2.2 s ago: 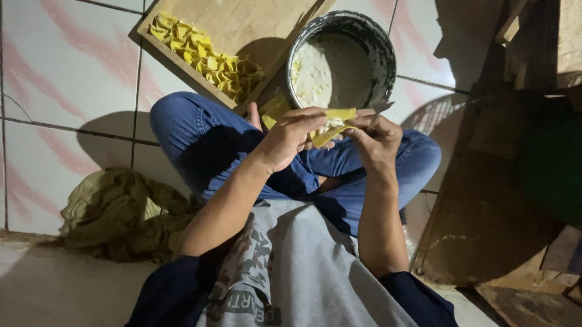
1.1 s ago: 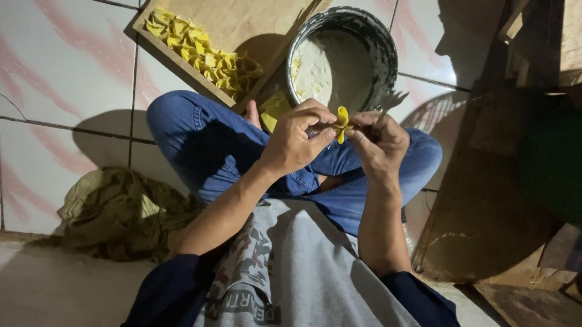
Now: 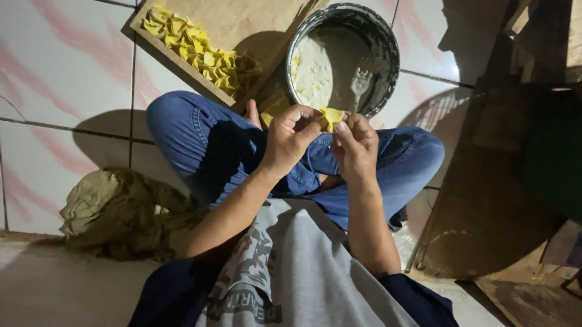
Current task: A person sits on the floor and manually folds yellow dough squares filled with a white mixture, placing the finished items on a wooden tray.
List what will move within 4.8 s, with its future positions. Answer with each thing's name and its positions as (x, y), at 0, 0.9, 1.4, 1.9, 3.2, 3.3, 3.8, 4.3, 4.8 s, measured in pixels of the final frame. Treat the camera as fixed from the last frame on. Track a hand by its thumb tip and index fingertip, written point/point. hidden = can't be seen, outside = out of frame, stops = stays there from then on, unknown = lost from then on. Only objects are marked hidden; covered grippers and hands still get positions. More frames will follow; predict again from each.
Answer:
metal fork: (358, 93) (359, 95) (372, 102) (371, 103) (358, 110) (346, 112) (299, 103) (333, 82) (313, 75)
yellow dough square: (331, 118) (276, 67) (222, 36) (219, 44) hidden hidden hidden hidden hidden
yellow dough square: hidden hidden hidden hidden (283, 111) (284, 112) (271, 99) (267, 95) (286, 101)
left hand: (323, 122)/(323, 117) (272, 68)/(275, 78) (210, 32)/(213, 39) (209, 47)/(215, 48) (283, 118)/(285, 125) (283, 112)/(287, 123) (264, 98)/(266, 92) (262, 77)/(264, 80) (283, 88)/(288, 94)
right hand: (339, 120)/(337, 119) (345, 129)/(340, 116) (356, 127)/(353, 118) (355, 128)/(353, 119) (345, 136)/(343, 131) (338, 134)/(332, 130) (297, 127)/(293, 125) (342, 103)/(337, 93) (332, 92)/(326, 93)

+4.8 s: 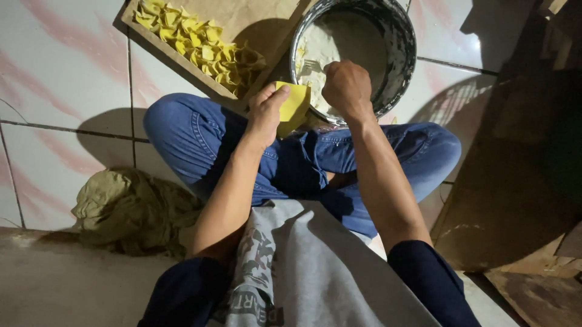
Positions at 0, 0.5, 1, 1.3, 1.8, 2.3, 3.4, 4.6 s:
metal fork: (319, 68) (329, 91) (351, 92) (332, 103) (342, 97) (345, 70) (321, 120) (336, 121)
yellow dough square: (290, 101) (289, 101) (301, 89) (312, 83) (306, 77) (295, 76) (306, 89) (305, 121)
left hand: (286, 87)/(292, 93) (285, 85)/(288, 87) (285, 70)/(294, 74) (288, 63)/(299, 64) (287, 62)/(291, 59) (272, 61)/(283, 62) (291, 75)/(300, 74) (306, 98)/(306, 118)
right hand: (340, 87)/(333, 88) (351, 98)/(335, 87) (374, 123)/(366, 113) (344, 126)/(343, 115) (356, 124)/(350, 110) (355, 88)/(353, 82) (336, 136)/(330, 132) (365, 126)/(358, 120)

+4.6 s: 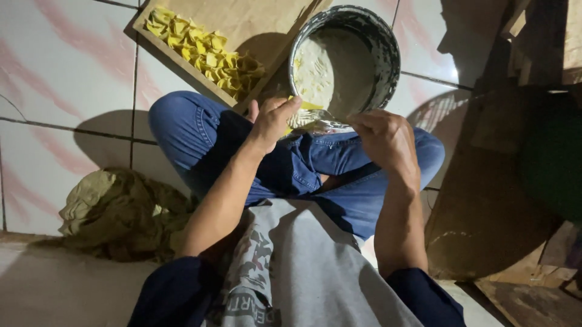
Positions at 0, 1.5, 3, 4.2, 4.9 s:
metal fork: (329, 118) (388, 120) (360, 99) (371, 110) (377, 107)
yellow dough square: (302, 115) (342, 129) (331, 125) (243, 37) hidden
left hand: (303, 93)/(302, 113) (330, 137)/(332, 124) (321, 126)/(328, 103) (238, 30)/(234, 43) (236, 52)/(242, 45)
right hand: (356, 123)/(350, 117) (345, 134)/(356, 127) (338, 129)/(334, 122) (351, 132)/(350, 122) (356, 132)/(354, 124)

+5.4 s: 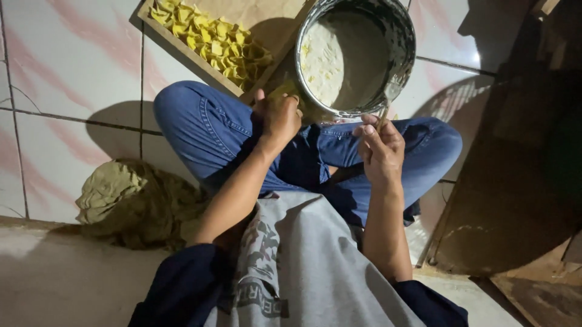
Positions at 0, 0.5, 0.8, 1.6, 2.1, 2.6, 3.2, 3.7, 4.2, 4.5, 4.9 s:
metal fork: (388, 102) (372, 104) (366, 94) (324, 80) (344, 79) (328, 96) (330, 103) (343, 83) (320, 72) (339, 79) (352, 76)
yellow dough square: (293, 95) (289, 106) (280, 87) (292, 72) (282, 71) (312, 77) (317, 81) (280, 68) (288, 72) (288, 73) (293, 75)
left hand: (296, 108)/(297, 109) (284, 101)/(287, 99) (265, 85)/(269, 78) (284, 58)/(287, 65) (277, 53)/(277, 65) (292, 59)/(303, 61) (300, 64)/(302, 65) (260, 53)/(272, 51) (272, 54)/(282, 59) (272, 55)/(282, 59) (280, 54)/(289, 60)
right hand: (367, 125)/(366, 116) (363, 127)/(354, 120) (370, 121)/(363, 111) (346, 92)/(342, 96) (359, 90)/(356, 87) (346, 117)/(343, 107) (351, 118)/(341, 109) (365, 97)/(362, 104) (332, 80)/(328, 82) (359, 87)/(355, 80) (369, 91)/(365, 86)

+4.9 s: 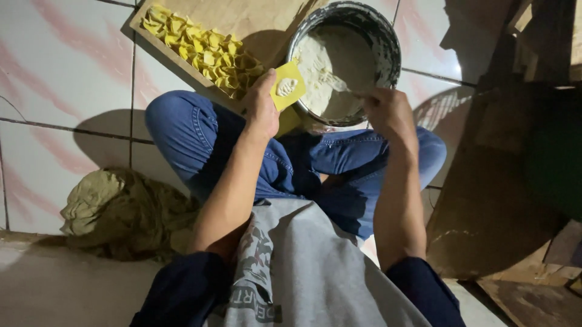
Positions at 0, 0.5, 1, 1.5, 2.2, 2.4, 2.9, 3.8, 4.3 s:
metal fork: (344, 88) (336, 86) (310, 80) (346, 94) (337, 105) (331, 95) (328, 96) (334, 102) (321, 114)
yellow dough square: (286, 86) (284, 91) (285, 91) (289, 94) (291, 92) (295, 95) (298, 98) (290, 82) (297, 88)
left hand: (274, 66)/(282, 71) (272, 72)/(279, 81) (272, 73)/(278, 82) (286, 69)/(288, 80) (291, 63)/(291, 78) (297, 72)/(293, 86) (304, 61)/(295, 83) (278, 69)/(288, 70) (281, 71)/(288, 72)
right hand: (360, 102)/(356, 98) (356, 99)/(356, 102) (327, 87)/(325, 92) (365, 103)/(357, 94) (357, 116)/(354, 123) (355, 112)/(345, 107) (349, 115)/(342, 108) (348, 117)/(338, 110) (342, 132)/(336, 130)

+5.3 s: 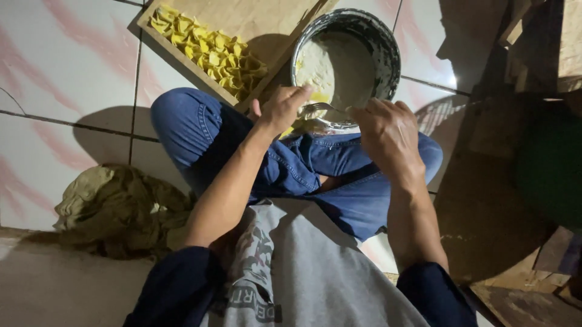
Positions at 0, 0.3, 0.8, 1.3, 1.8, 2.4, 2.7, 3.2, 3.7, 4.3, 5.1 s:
metal fork: (329, 108) (334, 111) (356, 98) (364, 98) (335, 116) (356, 98) (355, 105) (389, 99) (378, 101) (378, 105) (367, 89)
yellow dough square: (309, 109) (314, 119) (301, 102) (297, 98) (303, 94) (324, 115) (323, 109) (338, 114) (347, 117) (338, 121) (336, 114)
left hand: (309, 91)/(310, 103) (314, 101)/(307, 122) (302, 83)/(306, 92) (292, 68)/(299, 86) (293, 66)/(298, 76) (322, 91)/(325, 98) (314, 84)/(318, 88) (338, 142)/(340, 98) (343, 119)/(345, 116) (337, 119)/(334, 119) (330, 118)/(341, 91)
right hand: (362, 112)/(358, 124) (356, 108)/(362, 121) (381, 109)/(374, 103) (387, 112)/(384, 106) (357, 133)/(355, 132) (339, 119)/(344, 117) (337, 121)/(343, 113) (359, 117)/(369, 102) (349, 119)/(355, 116) (334, 121)/(352, 130) (345, 119)/(344, 115)

